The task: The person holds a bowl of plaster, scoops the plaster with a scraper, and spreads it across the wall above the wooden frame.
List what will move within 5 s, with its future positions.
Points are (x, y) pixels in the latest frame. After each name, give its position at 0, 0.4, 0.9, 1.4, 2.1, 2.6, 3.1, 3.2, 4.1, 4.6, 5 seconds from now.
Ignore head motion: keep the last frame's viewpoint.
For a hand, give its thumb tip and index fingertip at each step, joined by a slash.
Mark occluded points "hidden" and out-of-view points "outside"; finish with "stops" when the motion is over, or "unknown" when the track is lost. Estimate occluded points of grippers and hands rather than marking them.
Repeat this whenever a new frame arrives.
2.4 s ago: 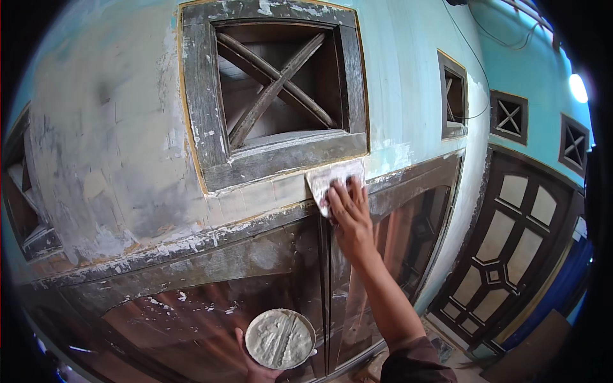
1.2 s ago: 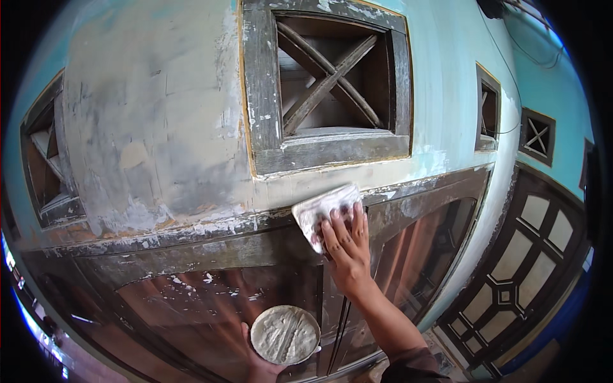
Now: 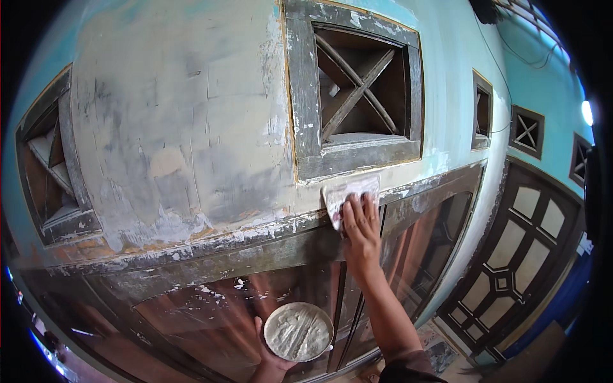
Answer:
round bowl of plaster: (299, 332) (294, 333) (295, 336) (308, 329) (321, 322) (326, 322) (331, 322) (333, 321) (331, 322) (330, 325) (329, 326)
flat plaster-coated scraper: (351, 199) (359, 193) (359, 198) (359, 210) (422, 161) (421, 161) (418, 162) (418, 162) (415, 158) (408, 158) (401, 160)
left hand: (256, 319)/(293, 310) (253, 317)/(289, 310) (254, 320)/(291, 312) (265, 316)/(303, 306) (281, 313)/(314, 300) unknown
right hand: (352, 227)/(347, 203) (360, 220)/(356, 197) (358, 225)/(355, 203) (354, 231)/(354, 211) (450, 172)/(438, 158) (449, 171)/(433, 155) (446, 173)/(428, 154) (445, 172)/(427, 153) (439, 167)/(421, 148) (435, 165)/(414, 148) (428, 167)/(407, 149)

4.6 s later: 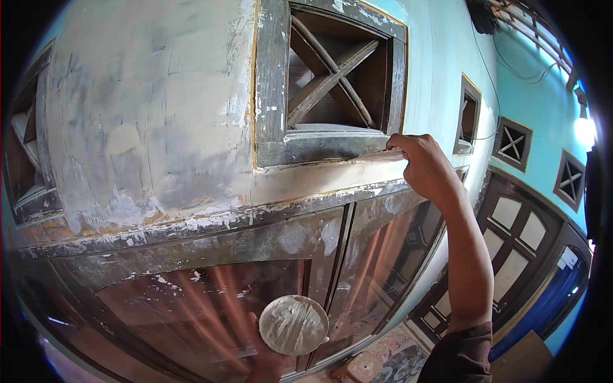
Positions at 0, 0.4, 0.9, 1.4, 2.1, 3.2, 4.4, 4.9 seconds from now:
round bowl of plaster: (294, 326) (292, 327) (287, 330) (280, 332) (273, 334) (274, 333) (273, 333) (265, 333)
flat plaster-coated scraper: (384, 154) (375, 155) (356, 155) (340, 154) (329, 234) (308, 197) (306, 205) (310, 209)
left hand: (248, 316)/(284, 304) (247, 318)/(284, 307) (242, 321)/(279, 310) (235, 322)/(273, 311) (229, 325)/(264, 312) (230, 326)/(265, 312) (229, 323)/(265, 311) (223, 317)/(262, 309)
right hand: (412, 164)/(391, 144) (404, 165)/(383, 144) (386, 162)/(364, 143) (373, 160)/(347, 143) (344, 237)/(337, 227) (297, 225)/(298, 197) (304, 235)/(299, 209) (302, 236)/(298, 210)

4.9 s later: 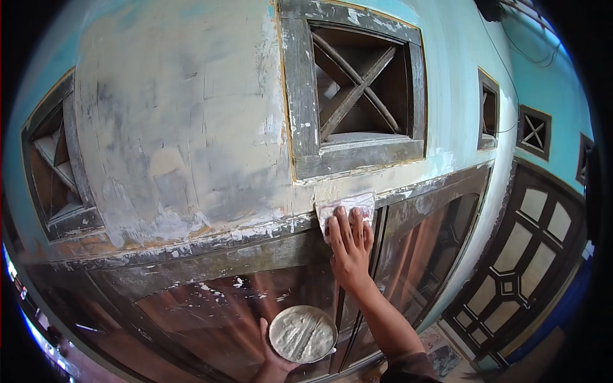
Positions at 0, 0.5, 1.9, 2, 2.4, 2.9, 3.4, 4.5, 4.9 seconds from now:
round bowl of plaster: (303, 334) hidden (318, 329) (317, 329) (321, 331) (327, 328) (326, 328) stops
flat plaster-coated scraper: (345, 214) (341, 220) (344, 219) (362, 196) (368, 199) (361, 210) (364, 206) (385, 207) (399, 201)
right hand: (338, 240)/(334, 217) (337, 245)/(333, 222) (339, 246)/(337, 220) (351, 230)/(350, 201) (359, 229)/(355, 200) (356, 242)/(351, 215) (357, 233)/(350, 211) (382, 229)/(381, 207) (393, 223)/(395, 203)

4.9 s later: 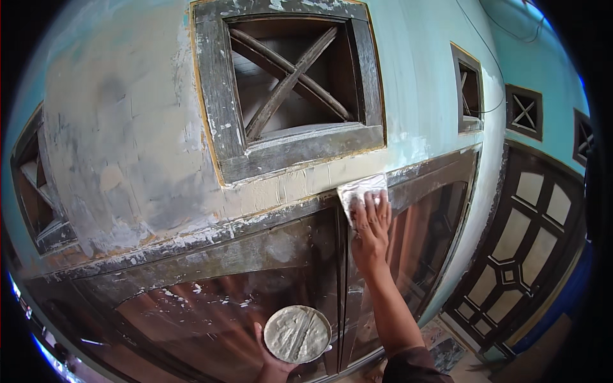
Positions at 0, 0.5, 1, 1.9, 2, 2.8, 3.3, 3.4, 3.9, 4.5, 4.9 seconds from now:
round bowl of plaster: (293, 335) (289, 338) (286, 340) (267, 334) (266, 334) (267, 337) (267, 351) (267, 354) (255, 358) (250, 361) (247, 363)
flat plaster-coated scraper: (363, 197) (368, 198) (333, 195) (320, 213) (323, 215) (340, 291) (323, 325) (319, 327) (299, 341) (305, 347) (335, 335)
right hand: (360, 222)/(357, 200) (369, 218)/(363, 198) (331, 227)/(318, 200) (322, 237)/(306, 214) (325, 241)/(312, 218) (351, 302)/(352, 286) (329, 338)/(330, 331) (325, 341)/(325, 334) (308, 353)/(298, 345) (322, 358)/(304, 347) (343, 349)/(341, 343)

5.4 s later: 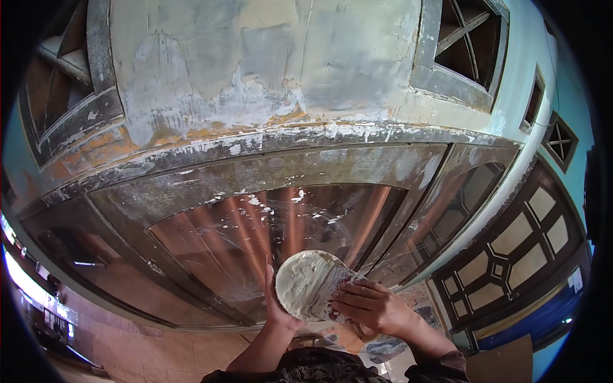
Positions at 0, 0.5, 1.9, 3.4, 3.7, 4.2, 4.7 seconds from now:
round bowl of plaster: (313, 285) (304, 286) (332, 285) (388, 249) (382, 243) (378, 243) hidden
flat plaster-coated scraper: (335, 292) (332, 293) (393, 256) (486, 132) (481, 133) (476, 136) (474, 141)
left hand: (267, 269)/(306, 259) (256, 270)/(294, 259) (286, 269)/(323, 260) (347, 227)/(389, 222) (342, 222)/(383, 215) (337, 224)/(376, 219) unknown
right hand: (355, 316)/(337, 303) (350, 317)/(332, 302) (407, 259)/(397, 240) (481, 149)/(486, 132) (475, 150)/(478, 132) (468, 154)/(473, 134) (467, 158)/(473, 140)

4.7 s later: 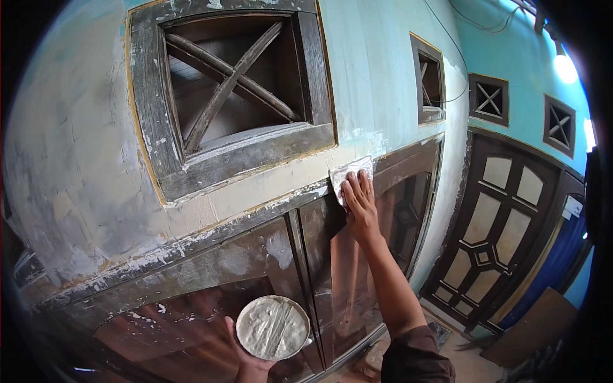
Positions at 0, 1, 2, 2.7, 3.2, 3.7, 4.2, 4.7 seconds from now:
round bowl of plaster: hidden hidden (275, 328) (272, 332) (267, 336) (262, 339) (260, 339) (254, 342)
flat plaster-coated scraper: (351, 178) (360, 179) (358, 157) (359, 182) (337, 174) (311, 174) (307, 180) (299, 189)
right hand: (353, 199)/(346, 180) (358, 196)/(357, 180) (363, 183)/(356, 162) (356, 200)/(354, 183) (341, 200)/(333, 177) (322, 205)/(306, 178) (313, 211)/(296, 187) (303, 217)/(287, 192)

